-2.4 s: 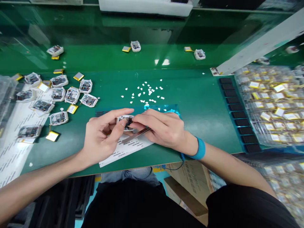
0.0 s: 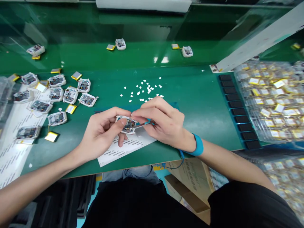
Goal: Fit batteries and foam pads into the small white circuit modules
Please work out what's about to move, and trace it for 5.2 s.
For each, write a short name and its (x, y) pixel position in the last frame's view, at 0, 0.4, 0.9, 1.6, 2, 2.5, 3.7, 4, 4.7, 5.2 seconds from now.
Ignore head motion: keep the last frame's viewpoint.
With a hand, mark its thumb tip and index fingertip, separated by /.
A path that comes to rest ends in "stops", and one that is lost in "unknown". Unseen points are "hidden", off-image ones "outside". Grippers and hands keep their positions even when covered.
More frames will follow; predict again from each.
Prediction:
metal tweezers: (144, 124) (142, 107) (135, 122) (134, 136) (138, 112) (150, 103) (162, 95) (170, 97) (160, 101) (161, 103)
white circuit module with battery: (126, 124) (124, 122) (124, 122) (124, 123) (127, 127) (127, 131) (124, 133) (130, 125) (133, 131) (132, 131)
left hand: (128, 121)/(133, 120) (126, 116)/(131, 118) (125, 117)/(123, 115) (128, 121)/(122, 122) (129, 126)/(125, 125) (132, 133)/(136, 129) (130, 131)/(140, 131) (132, 130)/(139, 118) (133, 137)/(144, 117) (131, 135)/(144, 120)
right hand: (139, 114)/(134, 116) (145, 104)/(137, 101) (139, 111)/(127, 111) (145, 121)/(130, 116) (128, 122)/(135, 122) (144, 109)/(146, 122) (156, 95)/(150, 101) (159, 101)/(156, 106) (145, 112)/(146, 115) (143, 113)/(143, 118)

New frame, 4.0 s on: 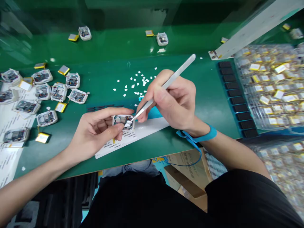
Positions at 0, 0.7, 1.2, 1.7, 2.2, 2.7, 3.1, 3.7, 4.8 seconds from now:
metal tweezers: (163, 87) (153, 93) (155, 95) (166, 103) (141, 99) (137, 106) (147, 110) (139, 128) (137, 134)
white circuit module with battery: (123, 122) (127, 127) (126, 126) (110, 101) (118, 111) (119, 113) (74, 81) (80, 92) (91, 102)
left hand: (126, 126)/(133, 113) (128, 134)/(138, 112) (125, 132)/(137, 115) (109, 103)/(113, 93) (115, 111)/(121, 109) (117, 114)/(122, 113) (86, 86)/(84, 88) (100, 94)/(91, 95) (106, 105)/(95, 111)
right hand: (151, 93)/(149, 100) (137, 106)/(139, 110) (136, 107)/(136, 113) (140, 105)/(132, 107) (130, 104)/(126, 106) (132, 104)/(124, 103) (137, 103)/(125, 96) (131, 120)/(119, 116) (124, 127)/(114, 123)

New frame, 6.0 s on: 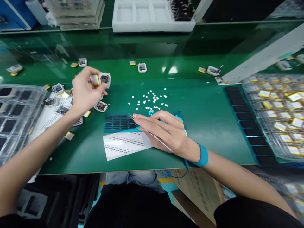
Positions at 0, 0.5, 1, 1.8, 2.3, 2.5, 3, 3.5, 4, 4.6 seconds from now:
metal tweezers: (150, 132) (149, 133) (150, 138) (155, 144) (152, 143) (153, 143) (153, 134) (148, 129) (147, 144) (146, 141)
white circuit module with battery: (105, 80) (76, 81) stops
white circuit module with battery: (83, 62) (79, 61) (82, 67) (124, 128) (114, 123) (112, 122) (122, 127) (127, 127) stops
left hand: (109, 86)/(101, 76) (78, 56)/(75, 54) (90, 67)/(81, 62) (137, 122)/(129, 121) (133, 121)/(124, 121) (131, 124)/(123, 124) (132, 127)/(132, 125) (135, 127)/(135, 127) (135, 128)/(137, 130) (135, 128)/(136, 130)
right hand: (141, 126)/(136, 121) (140, 128)/(135, 124) (138, 133)/(132, 128) (141, 128)/(138, 130) (137, 127)/(133, 123) (136, 129)/(133, 126) (137, 131)/(135, 131) (140, 124)/(137, 125) (144, 126)/(135, 125) (144, 126)/(135, 126)

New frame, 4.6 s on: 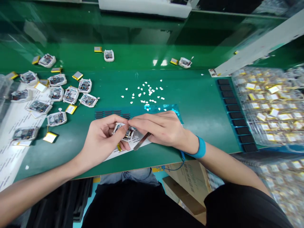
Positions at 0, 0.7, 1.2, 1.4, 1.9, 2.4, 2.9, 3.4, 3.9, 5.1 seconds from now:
metal tweezers: (143, 139) (147, 111) (139, 142) (138, 141) (145, 126) (168, 104) (164, 103) (159, 112) (150, 109) (150, 109)
left hand: (130, 125)/(131, 127) (128, 122)/(126, 121) (130, 125)/(122, 123) (128, 129)/(122, 127) (129, 132)/(124, 130) (133, 129)/(133, 127) (132, 129)/(132, 129) (132, 131)/(128, 132) (131, 133)/(129, 133) (131, 136)/(130, 138)
right hand: (140, 123)/(130, 123) (154, 104)/(136, 96) (140, 123)/(129, 120) (140, 124)/(128, 120) (129, 131)/(133, 128) (154, 96)/(145, 122) (153, 94)/(153, 120) (151, 100)/(149, 125) (138, 104)/(143, 123) (137, 111)/(142, 121)

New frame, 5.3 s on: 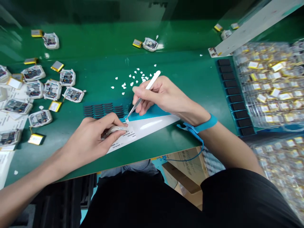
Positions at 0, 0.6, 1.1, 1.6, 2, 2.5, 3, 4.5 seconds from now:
metal tweezers: (143, 94) (151, 95) (146, 97) (148, 97) (150, 101) (143, 99) (142, 99) (139, 130)
white circuit module with battery: (115, 130) (118, 121) (118, 122) (117, 122) (117, 123) (97, 100) (110, 110) (87, 94)
white printed adhesive sheet: (134, 131) (134, 131) (134, 131) (134, 131) (134, 131) (134, 131) (134, 131) (125, 135)
left hand: (124, 129)/(123, 131) (123, 129)/(126, 107) (124, 130)/(126, 109) (123, 131)/(128, 111) (119, 123)/(126, 112) (95, 94)/(100, 102) (107, 107)/(111, 109) (94, 95)/(81, 105)
right hand: (129, 91)/(135, 105) (136, 95)/(134, 105) (133, 95)/(133, 106) (134, 95)/(134, 107) (133, 105)/(131, 112) (128, 104)/(128, 107) (129, 103)/(127, 106) (129, 124)/(119, 122)

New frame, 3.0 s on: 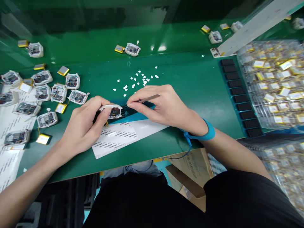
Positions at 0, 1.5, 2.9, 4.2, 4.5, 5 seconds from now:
metal tweezers: (143, 100) (140, 130) (140, 129) (141, 126) (140, 107) (154, 108)
white circuit module with battery: (112, 111) (95, 97) (101, 101) (64, 124) (61, 127) (61, 127)
white circuit module with battery: (133, 49) (133, 49) (133, 49) (133, 49) (133, 49) (79, 54)
blue film sheet with black foam pads: (128, 114) (123, 111) stops
left hand: (109, 108)/(114, 111) (97, 98)/(85, 107) (109, 107)/(97, 95) (64, 132)/(72, 127) (98, 56)/(94, 47) (90, 40)/(88, 39)
right hand: (130, 104)/(129, 108) (130, 124)/(120, 123) (128, 123)/(114, 116) (128, 118)/(118, 114) (131, 109)/(118, 99) (144, 110)/(128, 112)

